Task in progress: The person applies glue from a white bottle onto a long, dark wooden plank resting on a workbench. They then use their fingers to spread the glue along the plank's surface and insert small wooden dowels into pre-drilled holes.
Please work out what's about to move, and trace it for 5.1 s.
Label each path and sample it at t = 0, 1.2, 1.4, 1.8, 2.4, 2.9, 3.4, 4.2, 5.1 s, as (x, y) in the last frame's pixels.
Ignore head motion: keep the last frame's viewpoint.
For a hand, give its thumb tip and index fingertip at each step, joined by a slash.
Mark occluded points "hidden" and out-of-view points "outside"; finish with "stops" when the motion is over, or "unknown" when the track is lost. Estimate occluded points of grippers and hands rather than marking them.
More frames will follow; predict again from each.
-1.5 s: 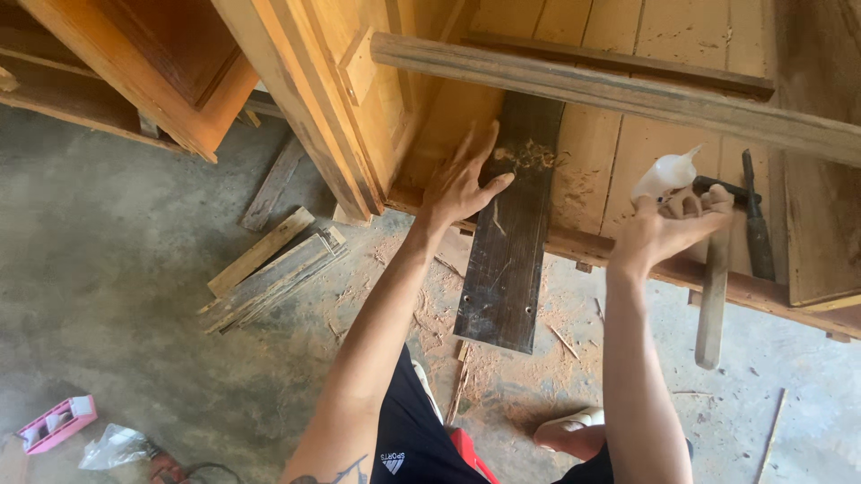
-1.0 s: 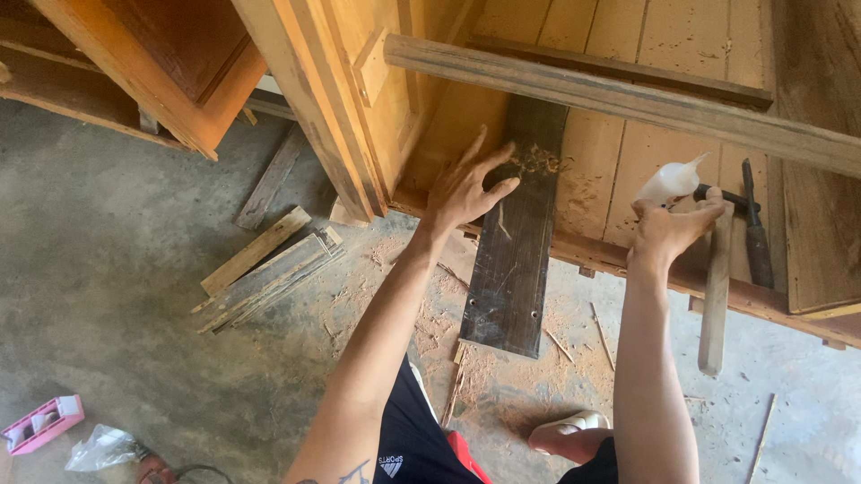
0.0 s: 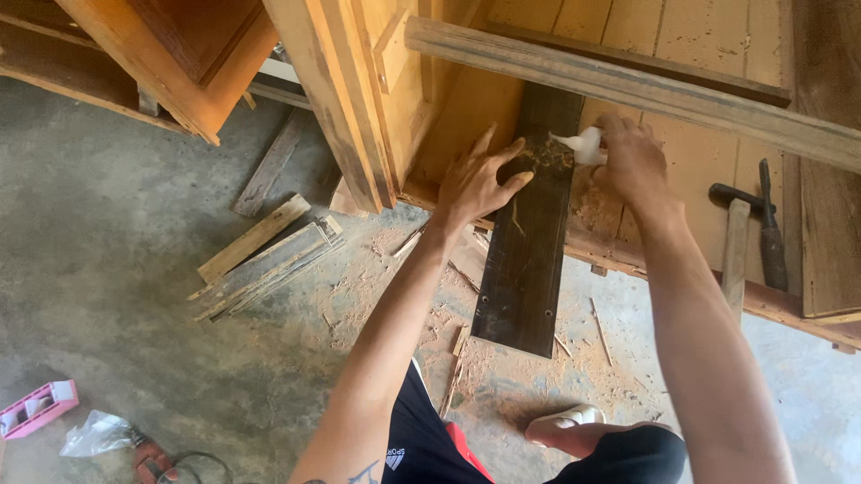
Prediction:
white glue bottle: (585, 145) (559, 142) (556, 143) (580, 136) (616, 154) (669, 164) stops
left hand: (534, 182)/(528, 145) (532, 180)/(498, 132) (536, 183)/(497, 132) (509, 144)/(503, 140) (509, 158)/(507, 160) (488, 148)/(489, 155) (481, 285)/(458, 270) (496, 323)/(495, 297) (486, 314)/(479, 296)
right hand: (608, 179)/(596, 130) (579, 164)/(574, 133) (576, 164)/(568, 135) (580, 167)/(594, 129) (595, 169)/(634, 150) (646, 168)/(701, 162) (641, 170)/(709, 166) (628, 219)/(643, 202) (516, 331)/(507, 315)

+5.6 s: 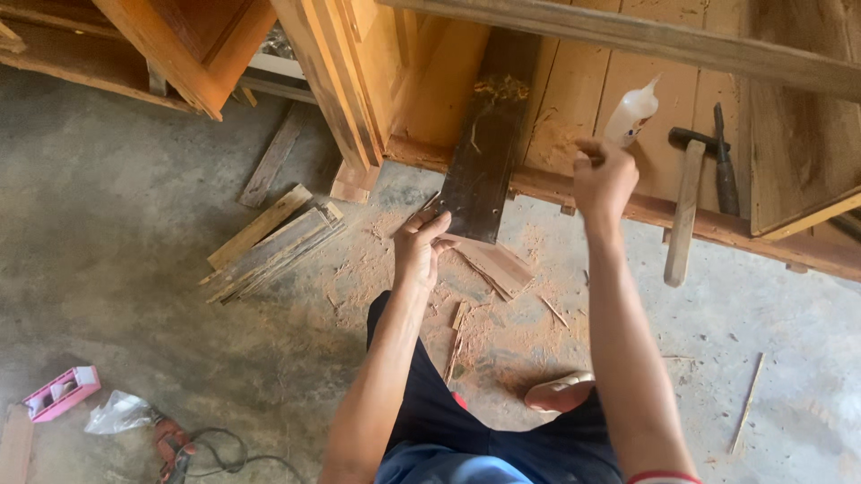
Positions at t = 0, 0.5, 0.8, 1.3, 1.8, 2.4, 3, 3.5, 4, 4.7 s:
right hand: (573, 155)/(572, 142) (559, 142)/(553, 127) (553, 134)/(553, 127) (490, 155)/(484, 150) (445, 186)/(443, 185) (459, 188)/(458, 189) (443, 193)/(443, 193) (447, 196)/(446, 197) (446, 193)/(447, 190) (445, 191)/(444, 186)

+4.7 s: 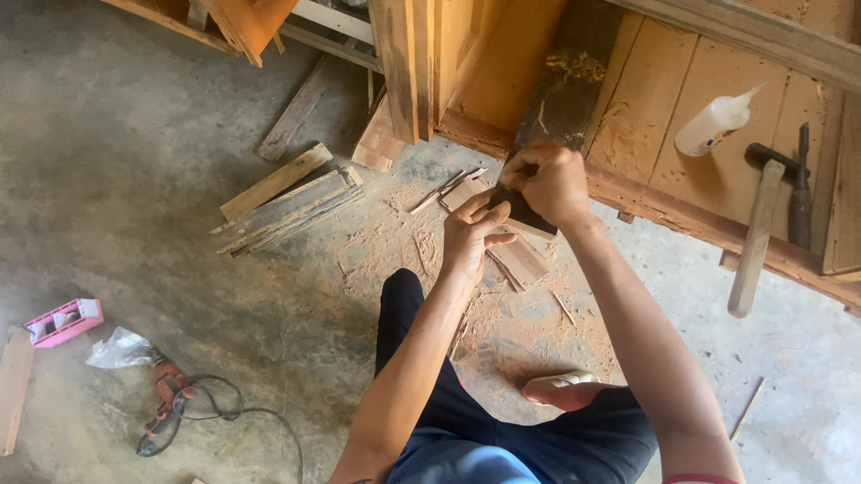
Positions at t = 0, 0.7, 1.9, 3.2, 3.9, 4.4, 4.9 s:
white glue bottle: (712, 124) (712, 124) (712, 124) (732, 113) (587, 196) (582, 190) (579, 187)
right hand: (504, 182)/(505, 177) (512, 172)/(510, 165) (498, 181)/(499, 173) (709, 97)/(796, 114) (579, 206)/(582, 189) (580, 193)/(584, 181) (579, 189)/(584, 181)

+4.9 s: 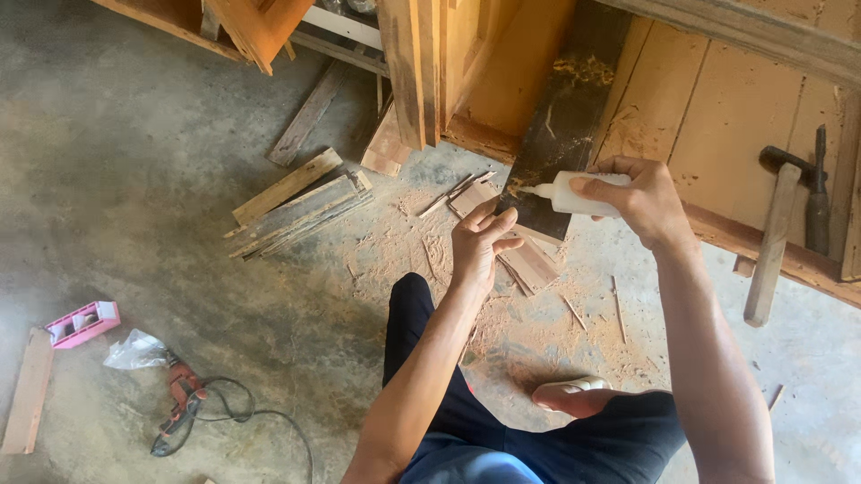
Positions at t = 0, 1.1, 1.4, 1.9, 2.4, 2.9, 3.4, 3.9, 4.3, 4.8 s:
white glue bottle: (583, 194) (593, 195) (664, 150) (731, 125) (727, 133) stops
left hand: (515, 217)/(506, 201) (516, 214)/(507, 200) (515, 213)/(509, 204) (522, 218)/(505, 208) (523, 222)/(503, 209) (524, 222)/(504, 207) (520, 219)/(502, 208) (531, 217)/(500, 201) (553, 220)/(531, 199) (557, 229)/(543, 226)
right hand: (583, 195)/(589, 187) (600, 186)/(595, 185) (683, 145)/(660, 135) (693, 132)/(759, 118) (735, 151)/(811, 139) (637, 135)/(632, 124) (622, 146)/(622, 144) (561, 200)/(564, 197) (561, 207)/(562, 201) (579, 219)/(570, 199)

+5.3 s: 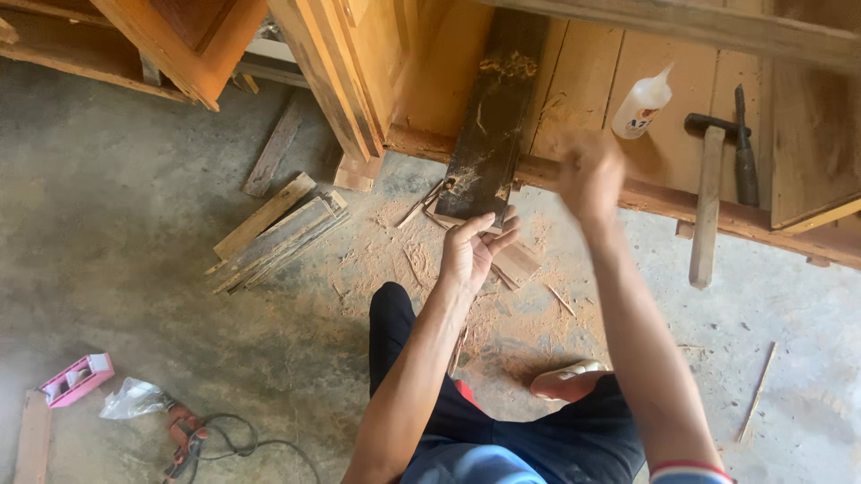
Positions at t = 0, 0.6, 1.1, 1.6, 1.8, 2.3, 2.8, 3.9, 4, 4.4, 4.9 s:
right hand: (568, 149)/(564, 156) (563, 130)/(567, 124) (548, 127)/(547, 115) (501, 185)/(505, 191) (497, 191)/(502, 193) (534, 219)/(507, 196) (534, 226)/(498, 202) (507, 198)/(526, 185) (498, 198)/(526, 186) (504, 186)/(524, 179) (506, 191)/(523, 189)

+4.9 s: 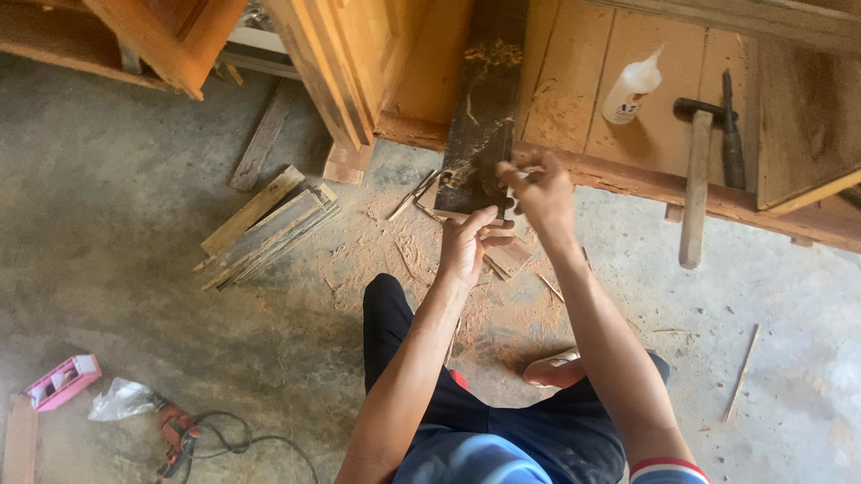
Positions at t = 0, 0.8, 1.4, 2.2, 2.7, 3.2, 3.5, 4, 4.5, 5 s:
white glue bottle: (632, 90) (642, 82) (578, 214) (570, 209) (570, 205) (567, 205) (569, 202) (629, 109) (638, 102) (642, 103)
long dark wooden plank: (486, 108) (489, 105) (489, 108) (489, 107) (487, 109) (487, 110) (487, 109) (482, 102) (459, 91) (485, 109)
left hand: (502, 214)/(502, 207) (499, 218)/(503, 228) (502, 215)/(506, 208) (503, 216)/(506, 207) (505, 215)/(506, 206) (504, 215)/(507, 206) (505, 213)/(507, 205) (491, 209)/(493, 202) (445, 206)/(439, 202) (419, 225)/(424, 210)
right hand: (501, 174)/(518, 172) (613, 93)/(660, 81) (568, 221)/(576, 201) (566, 206)/(574, 201) (564, 208)/(575, 197) (558, 206)/(570, 194) (567, 205)/(574, 192) (600, 125)/(637, 106) (605, 118)/(658, 91) (612, 117)/(663, 93)

